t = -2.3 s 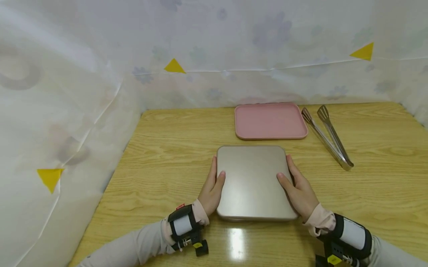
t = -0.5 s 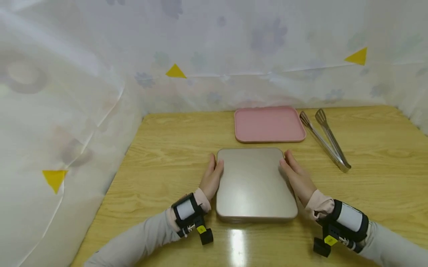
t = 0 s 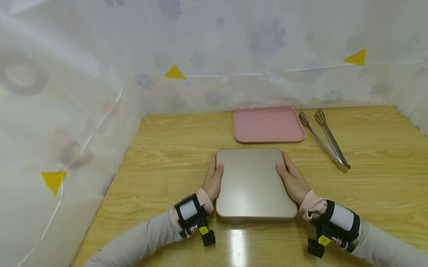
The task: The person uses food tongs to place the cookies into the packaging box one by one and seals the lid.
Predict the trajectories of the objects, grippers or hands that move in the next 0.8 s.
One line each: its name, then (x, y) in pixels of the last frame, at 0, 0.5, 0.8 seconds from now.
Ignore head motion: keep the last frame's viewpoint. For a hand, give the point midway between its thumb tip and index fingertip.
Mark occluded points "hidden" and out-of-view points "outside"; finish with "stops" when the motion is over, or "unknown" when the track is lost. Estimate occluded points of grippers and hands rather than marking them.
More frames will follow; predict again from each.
left hand: (220, 158) (220, 149) unknown

